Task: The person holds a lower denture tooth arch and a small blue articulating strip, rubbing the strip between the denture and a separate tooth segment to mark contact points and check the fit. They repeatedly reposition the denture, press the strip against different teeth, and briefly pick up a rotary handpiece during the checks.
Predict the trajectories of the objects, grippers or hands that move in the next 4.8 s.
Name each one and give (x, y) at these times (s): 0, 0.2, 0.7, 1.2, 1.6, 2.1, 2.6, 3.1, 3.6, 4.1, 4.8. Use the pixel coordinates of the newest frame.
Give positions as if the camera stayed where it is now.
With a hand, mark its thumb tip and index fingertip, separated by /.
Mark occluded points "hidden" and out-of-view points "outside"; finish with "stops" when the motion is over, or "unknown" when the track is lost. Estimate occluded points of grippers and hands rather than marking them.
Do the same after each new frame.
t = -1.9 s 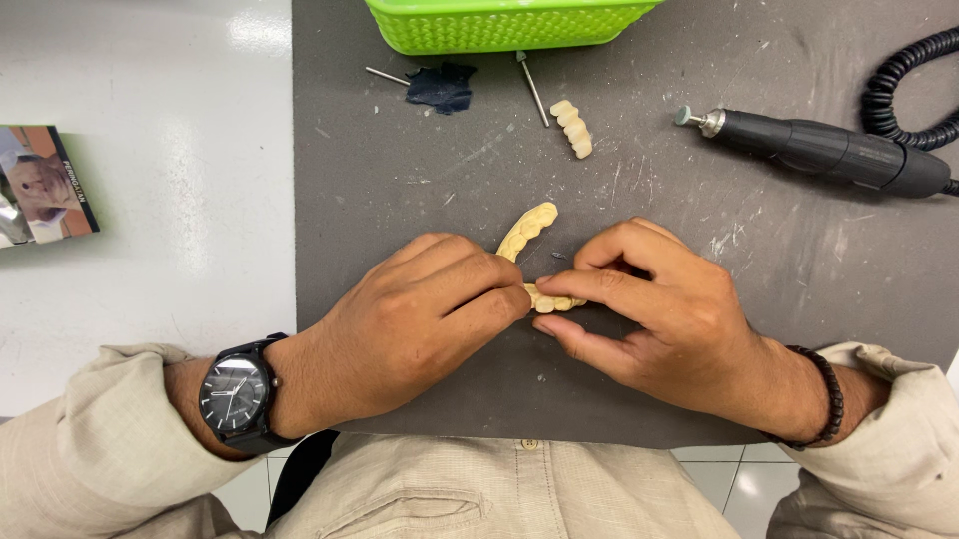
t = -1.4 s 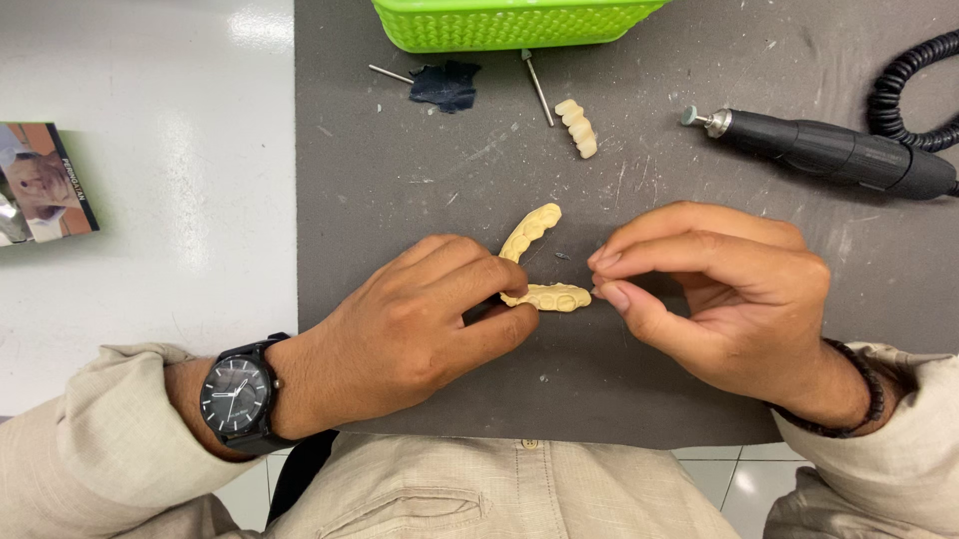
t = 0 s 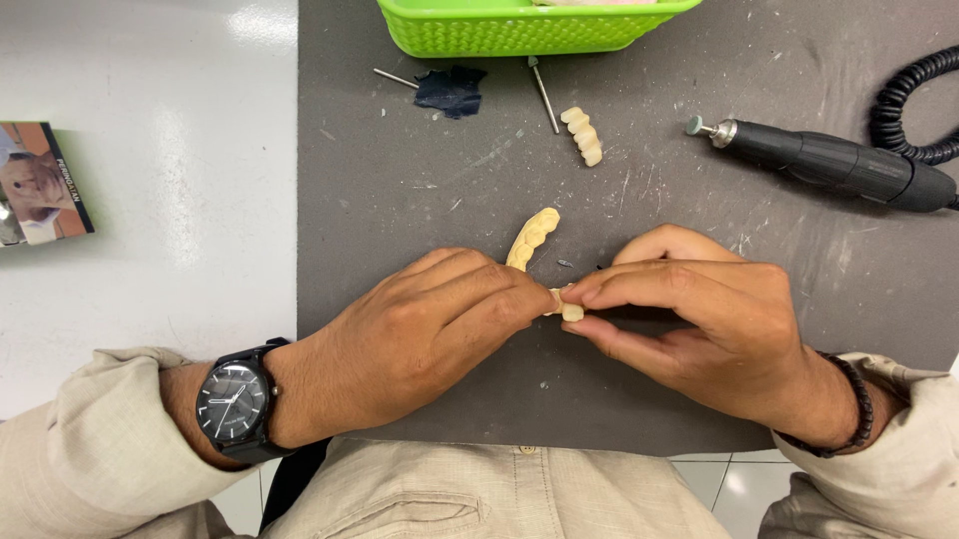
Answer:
yellow dental arch model: (524, 249) (525, 250) (524, 249) (527, 250) (526, 248) (552, 274) (577, 325) (523, 239) stops
small ivory tooth crown: (572, 311) (564, 311) (562, 311) (560, 310) (579, 306) (614, 337) (629, 394) (574, 299) (554, 297) (558, 296) (574, 297)
left hand: (517, 337)/(550, 299) (518, 338)/(550, 301) (516, 338)/(551, 303) (518, 338)/(557, 296) (511, 342)/(556, 295) (524, 337)/(540, 282) (535, 364)/(552, 309) (504, 322)/(548, 283) (510, 327)/(551, 282) (508, 324)/(553, 280) (510, 334)/(557, 301)
right hand: (572, 326)/(593, 289) (561, 322)/(566, 267) (564, 327)/(576, 309) (561, 313)/(572, 300) (576, 313)/(601, 298) (611, 350)/(644, 315) (634, 407)/(669, 375) (576, 304)/(594, 278) (555, 304)/(567, 281) (560, 303)/(571, 278) (566, 311)/(580, 274)

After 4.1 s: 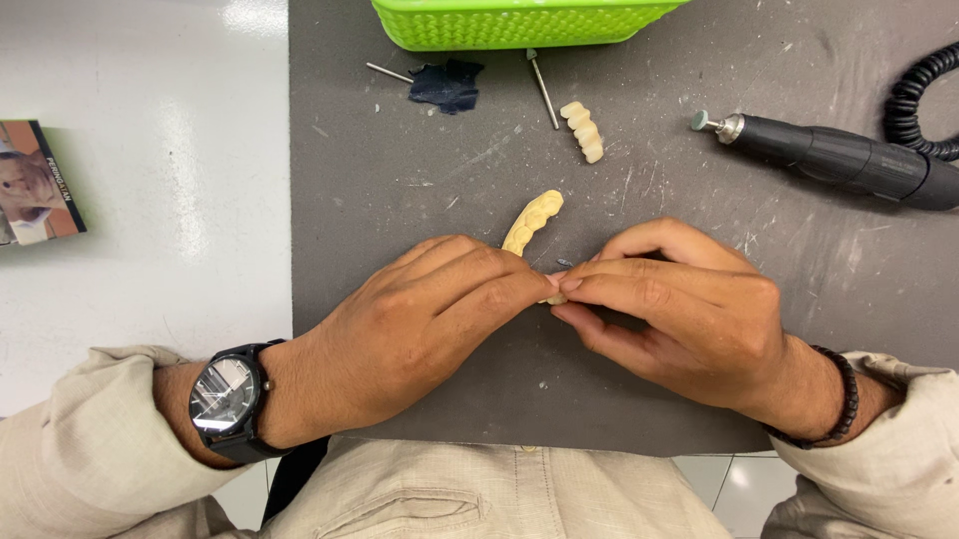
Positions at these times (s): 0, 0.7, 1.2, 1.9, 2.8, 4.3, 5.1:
yellow dental arch model: (518, 238) (516, 244) (524, 263) (506, 253) (516, 252) (535, 294) (522, 258)
left hand: (505, 326)/(550, 282) (507, 336)/(554, 304) (530, 354)/(547, 320) (521, 342)/(539, 312) (514, 340)/(526, 313) (524, 360)/(572, 326) (510, 337)/(538, 312)
right hand: (558, 305)/(569, 280) (564, 313)/(578, 277) (570, 344)/(597, 307) (550, 332)/(565, 308) (548, 332)/(559, 298) (593, 352)/(605, 283) (553, 324)/(560, 302)

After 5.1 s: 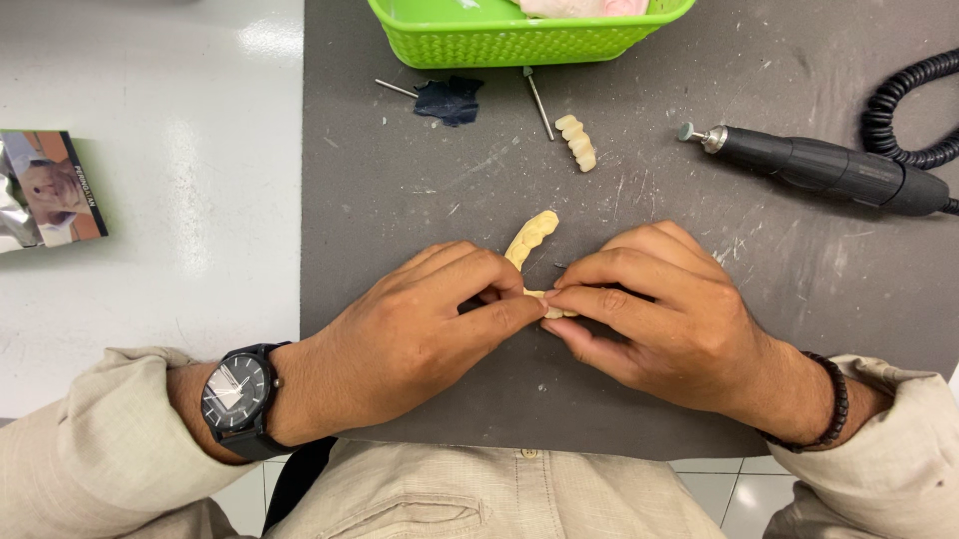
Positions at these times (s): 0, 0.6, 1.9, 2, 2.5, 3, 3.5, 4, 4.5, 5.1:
yellow dental arch model: (520, 250) (525, 273) (530, 333) (530, 333) (530, 333) (530, 333) (520, 305) (488, 341) (513, 351) (504, 348)
dark blue articulating paper strip: (448, 100) (448, 100) (477, 120) (481, 129) (575, 305) (593, 286) (533, 372) (516, 398) (536, 395) (534, 381)
left hand: (510, 335)/(536, 310) (514, 306)/(506, 260) (440, 116)/(436, 116) (450, 119)/(446, 122) (551, 295)/(541, 278) (562, 342)/(566, 251) (494, 393)/(506, 362) (499, 404)/(491, 395) (514, 410)/(506, 400) (512, 393)/(502, 384)
right hand: (551, 324)/(557, 301) (557, 337)/(563, 297) (552, 343)/(561, 299) (552, 334)/(565, 291) (619, 329)/(622, 261) (616, 304)/(645, 264) (557, 343)/(561, 306) (539, 367)/(547, 354) (554, 373)/(560, 356) (553, 362)/(553, 353)

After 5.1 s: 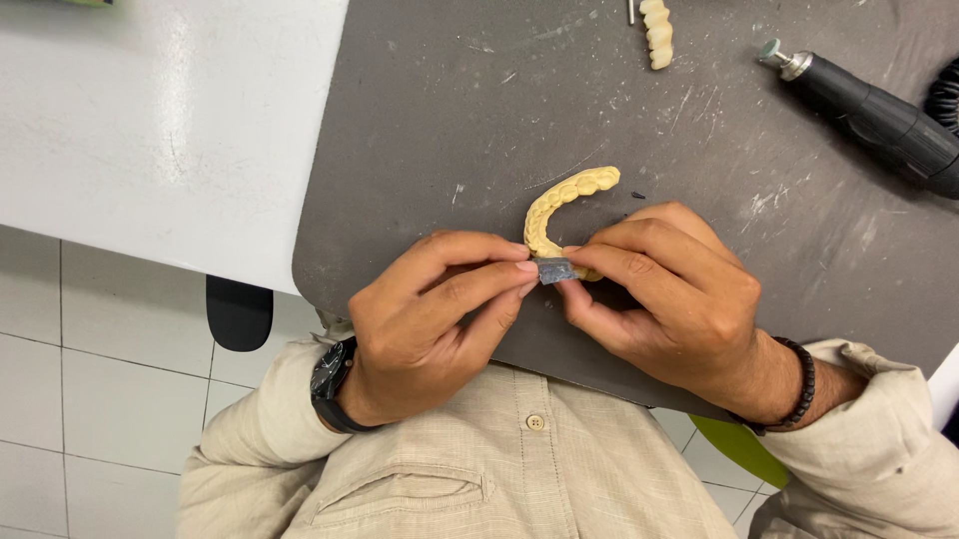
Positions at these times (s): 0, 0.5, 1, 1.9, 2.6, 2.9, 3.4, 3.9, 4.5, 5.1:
yellow dental arch model: (538, 219) (541, 210) (545, 211) (547, 219) (549, 228) (549, 228) (549, 228) (549, 228) (549, 228) (559, 236)
small ivory tooth crown: hidden hidden (571, 261) (569, 263) (585, 276) (585, 276) (585, 276) (585, 276) (635, 277) (607, 281)
dark blue articulating paper strip: (553, 271) (554, 268) (547, 262) (543, 258) (552, 299) (560, 327) (586, 310) (564, 265) (571, 265) (591, 280)
left hand: (526, 281)/(523, 262) (529, 277)/(529, 258) (524, 271)/(522, 254) (513, 269)/(509, 258) (531, 293)/(526, 278) (541, 326)/(537, 260) (572, 372)/(534, 285) (533, 281)/(515, 243) (538, 277)/(519, 241) (556, 292)/(539, 246)
right hand: (568, 268)/(577, 248) (564, 266)/(581, 248) (568, 265)/(588, 246) (567, 270)/(587, 252) (596, 297)/(615, 255) (581, 321)/(597, 292) (581, 313)/(614, 277) (582, 287)/(606, 245) (628, 279)/(646, 263) (627, 301)/(620, 288)

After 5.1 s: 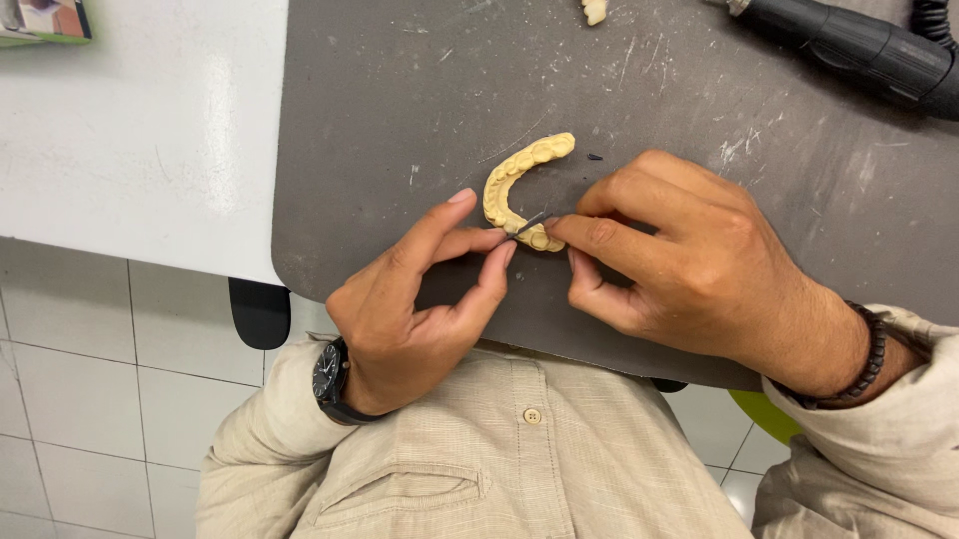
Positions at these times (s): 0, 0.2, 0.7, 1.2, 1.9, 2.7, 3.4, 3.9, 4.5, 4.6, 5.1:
left hand: (502, 244)/(461, 190) (503, 244)/(462, 190) (512, 245)/(470, 206) (520, 250)/(495, 232) (522, 258)/(507, 254) (523, 256)/(511, 261) (517, 259)/(503, 272) (518, 263)/(500, 290) (521, 259)/(517, 293) (523, 257)/(515, 290) (526, 258)/(506, 284)
right hand: (580, 248)/(562, 231) (575, 261)/(558, 242) (568, 262)/(536, 231) (561, 259)/(554, 241) (564, 260)/(549, 241) (560, 252)/(555, 238) (577, 258)/(566, 243) (571, 264)/(559, 244) (562, 270)/(554, 245) (562, 266)/(558, 244) (547, 260)/(551, 243)

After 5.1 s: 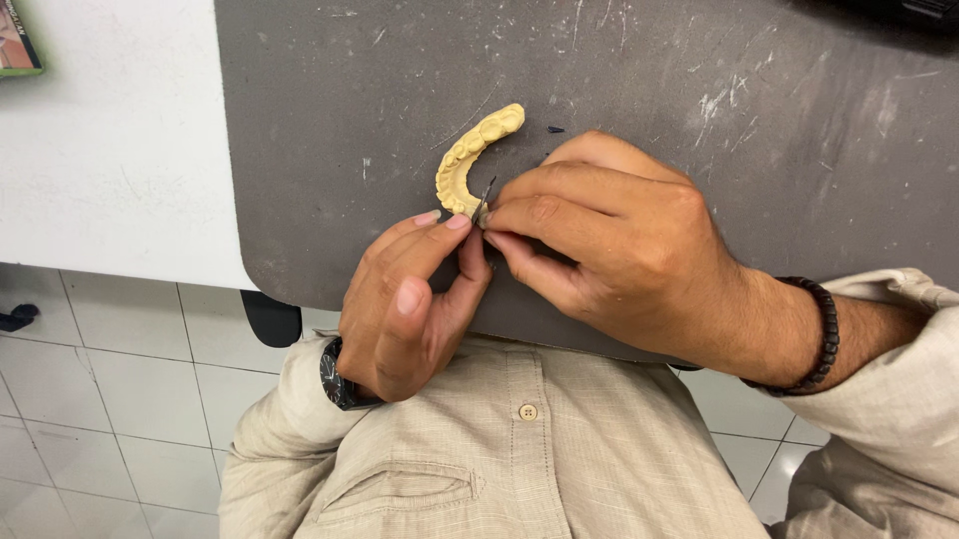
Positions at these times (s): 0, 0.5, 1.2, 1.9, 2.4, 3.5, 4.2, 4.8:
yellow dental arch model: (453, 168) (450, 163) (447, 160) (433, 151) (412, 144) (488, 79) (496, 77) (490, 70)
dark blue articulating paper strip: (484, 202) (483, 200) (482, 197) (468, 185) (464, 188) (546, 78) (551, 94) (542, 77)
left hand: (488, 238)/(415, 272) (481, 234)/(419, 259) (476, 234)/(440, 237) (465, 246)/(437, 226) (412, 228)/(406, 144) (445, 119)/(481, 33) (459, 139)/(496, 48) (459, 117)/(505, 37)
right hand: (500, 239)/(495, 220) (505, 244)/(493, 221) (490, 250)/(482, 227) (491, 233)/(476, 211) (478, 235)/(458, 215) (566, 131)/(562, 94) (569, 141)/(561, 100) (574, 124)/(558, 80)

